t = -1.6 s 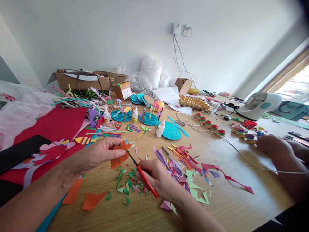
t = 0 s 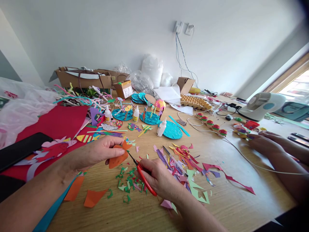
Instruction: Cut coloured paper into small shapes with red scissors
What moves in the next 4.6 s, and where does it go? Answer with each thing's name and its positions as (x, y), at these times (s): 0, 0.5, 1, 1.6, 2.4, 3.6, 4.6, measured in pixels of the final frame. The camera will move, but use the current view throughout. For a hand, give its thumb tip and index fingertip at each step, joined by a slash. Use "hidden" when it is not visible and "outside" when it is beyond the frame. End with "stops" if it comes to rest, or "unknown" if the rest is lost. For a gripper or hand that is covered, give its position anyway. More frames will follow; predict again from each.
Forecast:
red-handled scissors: (142, 173) (146, 166) (154, 152) (154, 153) (147, 158) (153, 153) (152, 153)
orange paper fish with green stripes: (119, 155) (118, 151) (132, 165) (132, 166) (127, 156) (132, 162) (138, 157)
left hand: (129, 152)/(123, 157) (129, 148)/(125, 151) (141, 164)/(136, 165) (139, 163)/(135, 167) (134, 154)/(132, 157) (138, 156)/(135, 162) (134, 158)/(144, 167)
right hand: (134, 171)/(144, 178) (137, 165)/(145, 172) (140, 167)/(146, 156) (139, 165)/(146, 156) (134, 171)/(140, 163) (142, 160)/(146, 157) (144, 163)/(146, 157)

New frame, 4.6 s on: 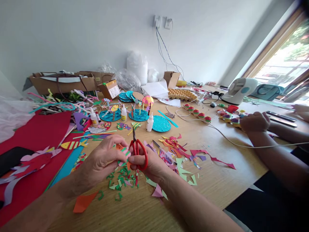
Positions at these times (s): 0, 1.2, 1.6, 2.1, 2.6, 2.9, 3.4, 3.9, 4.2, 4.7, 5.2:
red-handled scissors: (136, 148) (135, 148) (138, 144) (141, 146) (152, 161) (159, 165) (162, 159) (159, 162) (147, 177) (137, 167) (135, 169)
orange paper fish with green stripes: (124, 155) (121, 159) (116, 151) (58, 135) (62, 144) (68, 143) (72, 144) stops
left hand: (118, 156)/(129, 163) (122, 153)/(122, 155) (115, 148)/(114, 147) (65, 133)/(62, 130) (70, 139)/(65, 138) (76, 137)/(70, 137) (73, 135)/(73, 133) (81, 125)/(80, 129) (116, 124)/(116, 121) unknown
right hand: (128, 159)/(131, 153) (124, 161)/(130, 153) (128, 154)/(133, 150) (129, 153)/(134, 150) (139, 176)/(144, 174) (146, 175)/(152, 176) (149, 169)/(153, 169) (149, 171)/(153, 172) (148, 182)/(151, 185) (135, 175)/(140, 172) (135, 178)/(141, 173)

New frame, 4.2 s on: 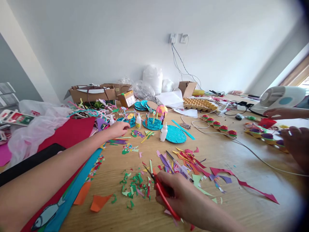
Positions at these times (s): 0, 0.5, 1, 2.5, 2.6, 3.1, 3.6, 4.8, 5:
red-handled scissors: (160, 189) (150, 176) (147, 178) (163, 151) (161, 153) (164, 141) (156, 139) (154, 138) (162, 143)
light green paper fish with yellow and green strips: (148, 135) (148, 135) hidden (140, 145) (140, 145) (149, 149) (144, 150) (147, 155) (145, 149)
right hand: (161, 195)/(164, 198) (148, 184)/(153, 183) (147, 188)/(154, 184) (158, 146)/(156, 153) (155, 149)/(153, 154) (153, 154)/(155, 143) (147, 154)/(149, 142) (149, 147)/(153, 143) (152, 151)/(156, 145)

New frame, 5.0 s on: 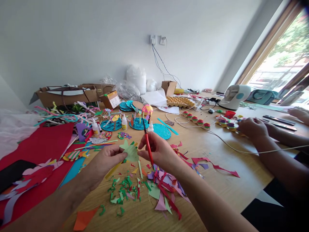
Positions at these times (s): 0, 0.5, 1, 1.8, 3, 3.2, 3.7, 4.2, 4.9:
red-handled scissors: (148, 143) (142, 149) (147, 174) (144, 179) (144, 180) (143, 181) (143, 183) (144, 184) (143, 186)
light green paper fish with yellow and green strips: (130, 152) (127, 158) (122, 154) (126, 158) (126, 162) (125, 163) (126, 167) (126, 167) (124, 171)
left hand: (131, 153)/(130, 157) (134, 161)/(133, 162) (128, 155)/(130, 152) (133, 159)/(135, 157) (133, 163)/(132, 161) (133, 167)/(133, 159) (135, 168)/(138, 161) (136, 171)/(136, 161) (133, 175)/(134, 160)
right hand: (138, 152)/(142, 145) (132, 165)/(136, 152) (139, 174)/(148, 177) (140, 176)/(146, 182) (140, 178)/(149, 187) (139, 181)/(148, 189) (139, 182)/(147, 189) (139, 182)/(147, 191) (138, 185)/(147, 193)

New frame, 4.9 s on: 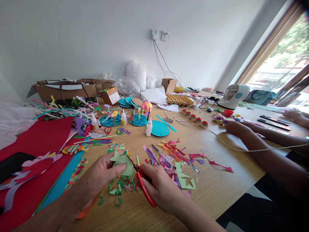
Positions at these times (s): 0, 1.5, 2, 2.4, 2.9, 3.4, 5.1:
red-handled scissors: (141, 179) (144, 191) (144, 191) (144, 189) (144, 190) (144, 191) (145, 196)
light green paper fish with yellow and green strips: (123, 164) hidden hidden hidden (117, 183) (118, 182) (118, 187)
right hand: (136, 177)/(144, 185) (138, 191)/(145, 195) (140, 191)/(148, 195) (140, 190)/(149, 193) (140, 190)/(149, 193) (139, 192)/(146, 195) (139, 195)/(147, 197)

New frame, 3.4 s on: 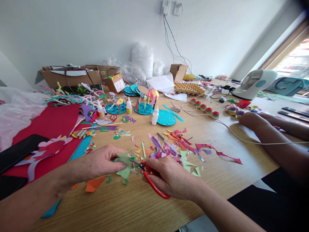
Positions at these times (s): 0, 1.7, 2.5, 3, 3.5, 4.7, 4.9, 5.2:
red-handled scissors: (149, 175) (150, 178) (150, 166) (134, 140) (155, 121) (145, 126) (146, 146) (144, 157)
light green paper fish with yellow and green strips: (124, 165) (124, 169) (117, 153) (125, 153) (137, 127) (121, 130) (120, 132) (124, 136)
left hand: (126, 168)/(127, 175) (122, 173)/(124, 179) (120, 154)/(120, 157) (124, 155)/(129, 149) (110, 116)/(111, 109) (127, 127)/(126, 131) (124, 128)/(120, 125) (130, 131)/(128, 131)
right hand: (144, 175)/(151, 178) (144, 177)/(152, 180) (139, 171)/(151, 173) (129, 154)/(132, 144) (142, 127)/(148, 122) (131, 133)/(137, 128) (139, 143)/(145, 151) (138, 154)/(146, 161)

